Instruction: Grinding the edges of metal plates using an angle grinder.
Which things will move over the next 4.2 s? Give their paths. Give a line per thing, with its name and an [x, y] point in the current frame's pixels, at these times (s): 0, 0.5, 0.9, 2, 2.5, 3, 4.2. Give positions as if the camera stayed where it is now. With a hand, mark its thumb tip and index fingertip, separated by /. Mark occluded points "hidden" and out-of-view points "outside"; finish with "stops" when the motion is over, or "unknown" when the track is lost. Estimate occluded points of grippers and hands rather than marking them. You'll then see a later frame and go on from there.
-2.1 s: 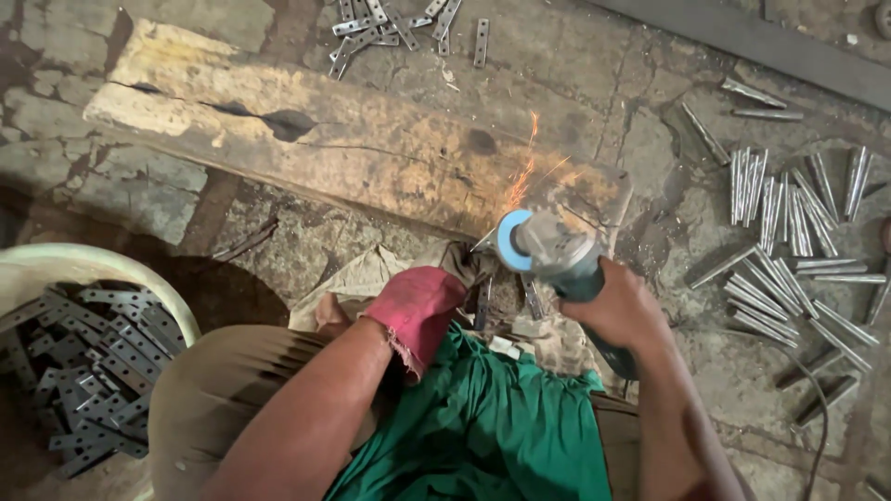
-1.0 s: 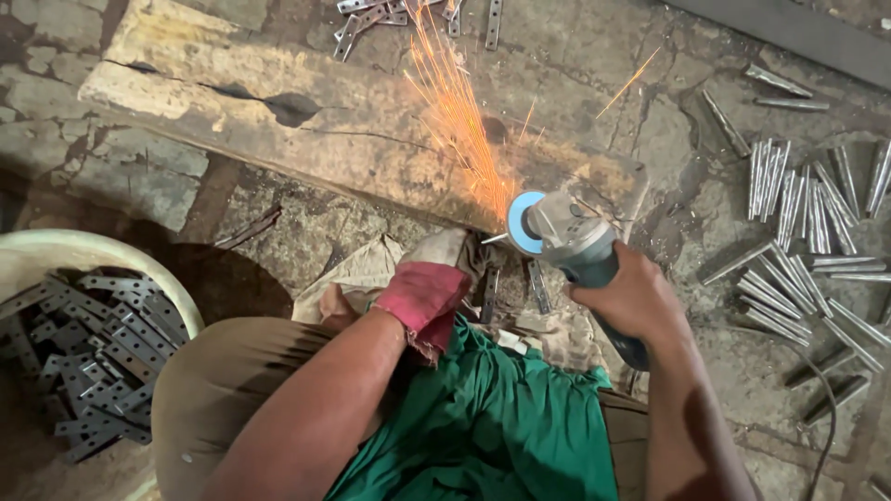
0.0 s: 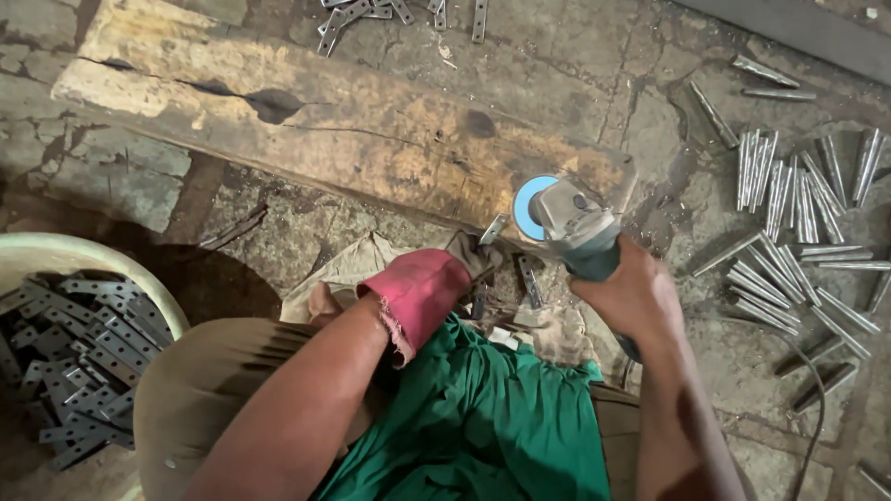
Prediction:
angle grinder with blue disc: [592, 253] [583, 259] [599, 261] [604, 271] [620, 268] [624, 262] [601, 274]
left hand: [442, 298]/[445, 300] [446, 290]/[450, 294] [449, 273]/[456, 265] [456, 301]/[461, 294] [452, 255]/[468, 248] [481, 254]/[476, 254] [443, 292]/[449, 290]
right hand: [572, 282]/[606, 246] [569, 288]/[608, 245] [584, 291]/[613, 248] [589, 307]/[614, 268] [602, 301]/[631, 263] [604, 292]/[634, 257] [588, 306]/[608, 269]

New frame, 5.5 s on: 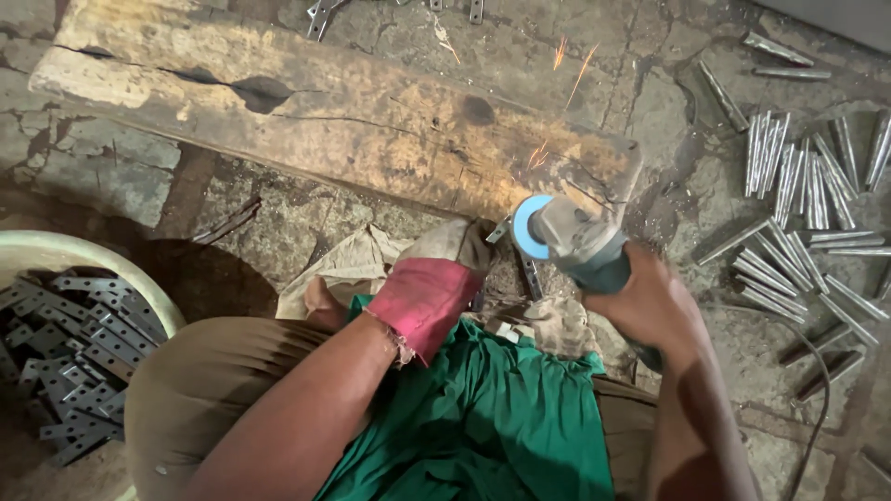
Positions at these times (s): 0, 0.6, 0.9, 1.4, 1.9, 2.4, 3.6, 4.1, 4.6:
angle grinder with blue disc: [600, 266] [608, 256] [593, 257] [605, 253] [587, 257] [583, 251] [601, 249] [593, 246] [606, 249]
metal plate with holes: [498, 231] [496, 227] [496, 226] [493, 228] [494, 226] [489, 230] [496, 225] [499, 216] [481, 214]
left hand: [490, 239]/[485, 242] [490, 246]/[483, 248] [486, 244]/[477, 244] [443, 292]/[457, 291] [435, 297]/[445, 282] [437, 298]/[446, 293] [447, 286]/[450, 288] [446, 286]/[453, 272] [453, 244]/[454, 238]
right hand: [585, 296]/[609, 254] [593, 290]/[619, 247] [581, 291]/[604, 250] [590, 288]/[619, 244] [575, 287]/[602, 245] [573, 282]/[602, 238] [586, 285]/[613, 242] [582, 281]/[608, 237] [592, 286]/[623, 245]

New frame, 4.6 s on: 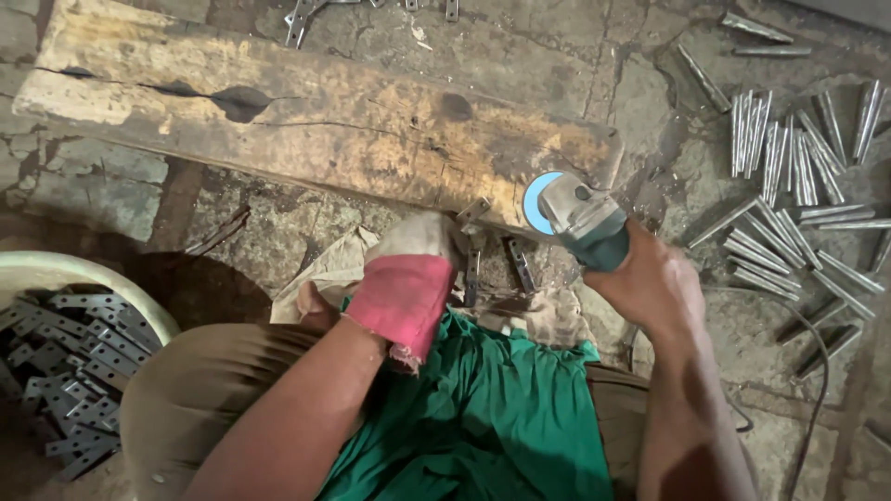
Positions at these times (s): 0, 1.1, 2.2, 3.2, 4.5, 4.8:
angle grinder with blue disc: [600, 241] [578, 264] [574, 243] [617, 231] [585, 248] [608, 255]
metal plate with holes: [473, 212] [479, 215] [474, 209] [488, 214] [491, 214] [499, 215]
left hand: [447, 243]/[448, 237] [440, 287]/[438, 280] [437, 296]/[441, 290] [441, 285]/[459, 279] [459, 265]/[463, 274] [458, 235]/[468, 235]
right hand: [587, 279]/[618, 236] [569, 294]/[588, 250] [560, 279]/[587, 239] [595, 262]/[630, 223] [574, 283]/[605, 244] [591, 290]/[620, 249]

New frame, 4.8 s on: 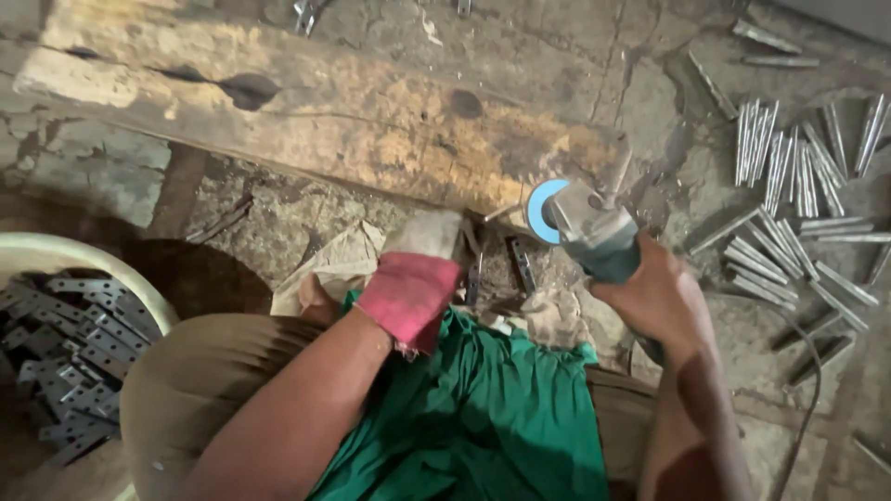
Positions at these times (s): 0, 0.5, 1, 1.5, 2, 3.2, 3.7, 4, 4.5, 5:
angle grinder with blue disc: [608, 255] [605, 253] [594, 246] [634, 234] [654, 225] [592, 256] [595, 255] [600, 250] [583, 256] [584, 252]
metal plate with holes: [501, 213] [500, 214] [495, 219] [455, 150] [467, 152] [487, 218] [489, 208] [478, 215] stops
left hand: [460, 231]/[470, 231] [469, 239]/[463, 244] [434, 280]/[443, 287] [434, 287]/[432, 300] [430, 138]/[452, 107] [440, 270]/[434, 273] [417, 237]/[436, 217] [407, 221]/[410, 198] [440, 231]/[443, 211] [444, 228]/[440, 220]
right hand: [591, 289]/[621, 249] [587, 285]/[612, 247] [583, 278]/[611, 235] [605, 264]/[639, 231] [615, 243]/[653, 220] [577, 284]/[607, 242] [584, 291]/[609, 249] [585, 280]/[617, 240] [573, 291]/[595, 249] [576, 283]/[602, 247]

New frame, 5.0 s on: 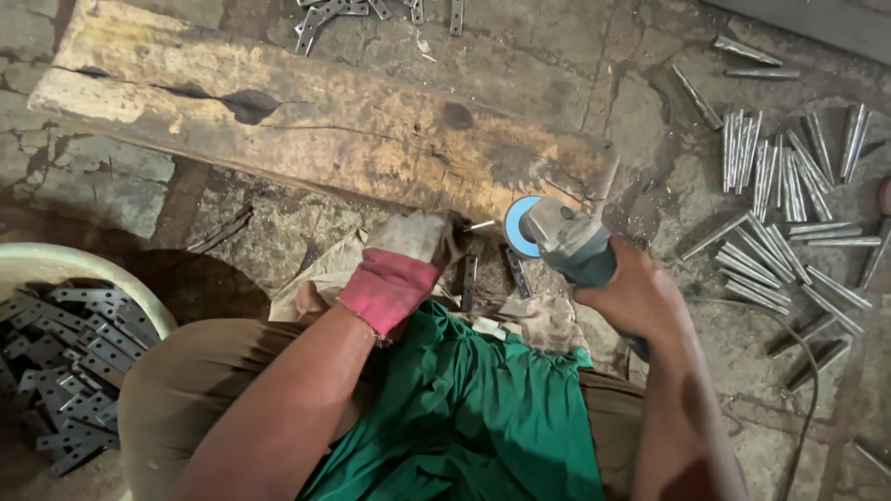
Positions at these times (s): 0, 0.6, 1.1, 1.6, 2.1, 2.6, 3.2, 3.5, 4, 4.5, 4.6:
angle grinder with blue disc: [586, 262] [583, 259] [592, 253] [570, 259] [576, 257] [581, 252] [612, 238] [585, 240] [591, 230] [629, 230] [641, 235]
metal plate with holes: [479, 225] [482, 220] [478, 232] [478, 239] [479, 235] [483, 240] [490, 234] [491, 227] [494, 220] outside outside
left hand: [447, 240]/[444, 232] [467, 233]/[455, 234] [449, 246]/[447, 248] [436, 295]/[434, 298] [420, 290]/[428, 281] [431, 293]/[428, 298] [443, 286]/[457, 253] [480, 249]/[464, 246] [468, 236]/[458, 249] [441, 125]/[427, 89] [469, 173]/[451, 113]
right hand: [579, 292]/[604, 256] [571, 293]/[593, 255] [579, 287]/[606, 240] [567, 294]/[595, 245] [569, 293]/[598, 244] [570, 285]/[604, 243] [589, 266]/[623, 233] [575, 275]/[611, 231] [580, 265]/[614, 225] [600, 255]/[629, 226] [611, 251]/[633, 221]

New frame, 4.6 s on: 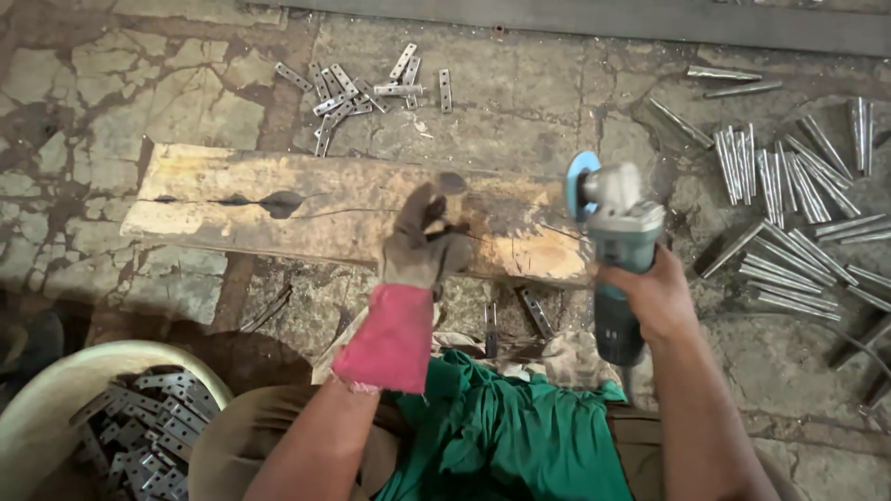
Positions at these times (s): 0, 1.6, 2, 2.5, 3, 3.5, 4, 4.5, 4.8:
angle grinder with blue disc: [622, 253] hidden hidden [745, 276] [770, 262] [773, 256] [761, 246] [734, 247] [730, 245]
handful of dark metal plates: hidden [86, 481] [167, 439] [164, 490] [289, 408] [400, 335] [500, 271] [509, 327] [508, 293]
left hand: [450, 230]/[428, 186] outside/[90, 460] [212, 491]/[200, 475] outside outside/[20, 493] [414, 331]/[419, 324] [492, 303]/[484, 296] [483, 307]/[479, 302] [492, 304]/[491, 291]

